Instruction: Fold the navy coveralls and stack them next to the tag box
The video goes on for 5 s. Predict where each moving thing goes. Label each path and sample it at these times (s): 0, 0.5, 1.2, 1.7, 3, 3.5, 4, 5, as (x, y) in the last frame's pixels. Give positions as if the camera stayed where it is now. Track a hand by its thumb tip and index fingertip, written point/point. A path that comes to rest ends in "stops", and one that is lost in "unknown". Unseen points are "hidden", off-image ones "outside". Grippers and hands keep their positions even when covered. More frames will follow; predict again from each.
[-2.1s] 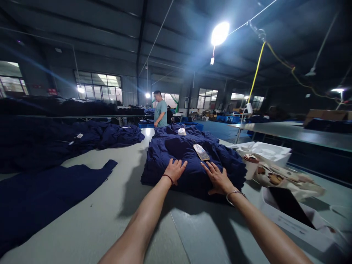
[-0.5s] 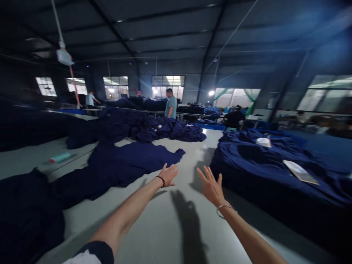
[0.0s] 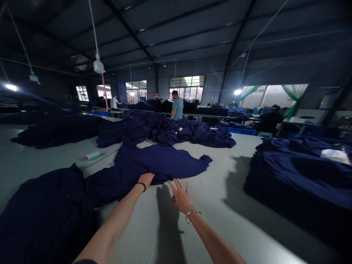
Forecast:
navy coverall: (149, 165) (156, 171) (168, 182) (171, 184) (184, 199) (195, 214) (206, 227) (200, 235)
right hand: (177, 200)/(169, 183) (186, 177)/(187, 173) (179, 188)/(182, 179) (195, 191)/(197, 179) (204, 218)/(202, 205) outside/(231, 256) outside (220, 230)/(221, 220)

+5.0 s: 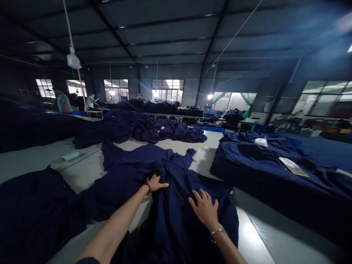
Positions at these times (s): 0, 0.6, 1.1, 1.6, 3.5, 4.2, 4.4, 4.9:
navy coverall: (179, 209) (184, 209) (170, 193) (174, 197) (194, 240) (188, 219) (182, 218) (182, 220)
left hand: (167, 186)/(162, 176) (170, 194)/(169, 181) (156, 175)/(152, 167) (158, 180)/(154, 171) (167, 199)/(165, 186) (165, 186)/(158, 167) (160, 193)/(149, 177) (163, 189)/(160, 181)
right hand: (191, 198)/(193, 192) (195, 206)/(200, 196) (176, 180)/(180, 174) (180, 187)/(183, 179) (215, 215)/(211, 205) (227, 190)/(222, 182) (218, 198)/(215, 187) (205, 210)/(204, 202)

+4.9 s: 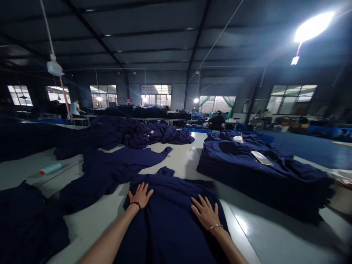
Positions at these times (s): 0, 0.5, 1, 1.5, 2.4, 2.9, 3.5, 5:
navy coverall: (172, 219) (175, 225) (175, 226) (175, 214) (173, 217) (172, 225) (175, 229) (190, 234)
left hand: (153, 191)/(150, 184) (156, 188)/(159, 179) (159, 186)/(156, 176) (159, 194)/(159, 185) (167, 206)/(167, 194) (166, 241)/(170, 218) (150, 230)/(153, 214) (172, 196)/(177, 179)
right hand: (192, 206)/(192, 199) (212, 202)/(213, 192) (207, 198)/(205, 190) (194, 204)/(195, 195) (181, 204)/(180, 191) (178, 229)/(176, 214) (167, 239)/(166, 231) (176, 202)/(186, 197)

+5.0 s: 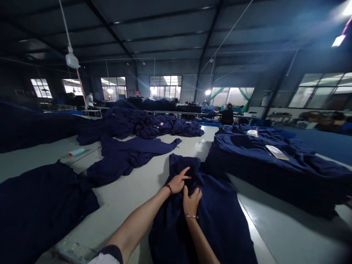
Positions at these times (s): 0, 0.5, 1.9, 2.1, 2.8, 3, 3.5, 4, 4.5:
navy coverall: (198, 213) (198, 207) (185, 205) (185, 205) (184, 215) (185, 216) (174, 215) (173, 211) (175, 198)
left hand: (182, 181)/(187, 166) (168, 174)/(169, 172) (164, 201)/(171, 194) (160, 201)/(159, 180) (154, 190)/(159, 191) (154, 185)/(162, 185) (151, 180)/(154, 175) (150, 181)/(146, 174) (153, 173)/(148, 171)

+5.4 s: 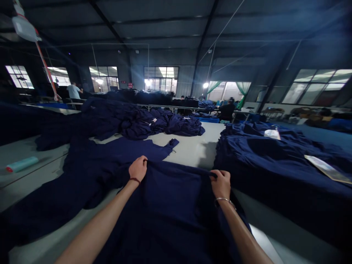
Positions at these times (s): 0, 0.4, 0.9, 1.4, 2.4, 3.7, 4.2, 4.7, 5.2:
navy coverall: (173, 209) (172, 222) (168, 258) outside outside outside outside outside outside
left hand: (144, 161)/(147, 161) (147, 174)/(147, 165) (150, 233)/(154, 213) outside/(108, 258) outside/(130, 245) outside (216, 242)/(220, 256) outside/(186, 228) outside/(190, 231)
right hand: (211, 177)/(208, 172) (204, 183)/(202, 176) (191, 223)/(187, 207) (181, 233)/(171, 229) (177, 255)/(176, 227) unknown

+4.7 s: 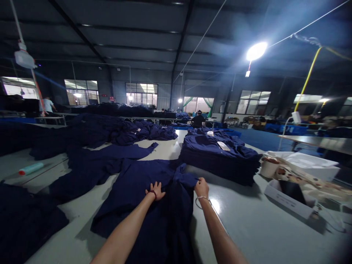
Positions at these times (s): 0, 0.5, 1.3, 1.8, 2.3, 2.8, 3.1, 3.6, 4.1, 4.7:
navy coverall: (151, 205) (150, 203) (146, 204) (149, 204) (149, 206) (154, 209) (156, 205) (157, 203) stops
left hand: (167, 192)/(161, 184) (163, 195)/(163, 183) (178, 179)/(180, 175) (199, 201)/(196, 186) (177, 190)/(176, 182) (155, 192)/(160, 189) (144, 183)/(145, 178) (141, 180)/(138, 181) (136, 181)/(135, 180) (140, 183)/(141, 178)
right hand: (197, 179)/(194, 178) (204, 177)/(201, 179) (185, 194)/(183, 190) (196, 165)/(187, 157) (188, 198)/(189, 185) (211, 214)/(202, 194) (190, 195)/(186, 186) (186, 186)/(185, 185) (187, 180)/(185, 179) (174, 189)/(175, 183)

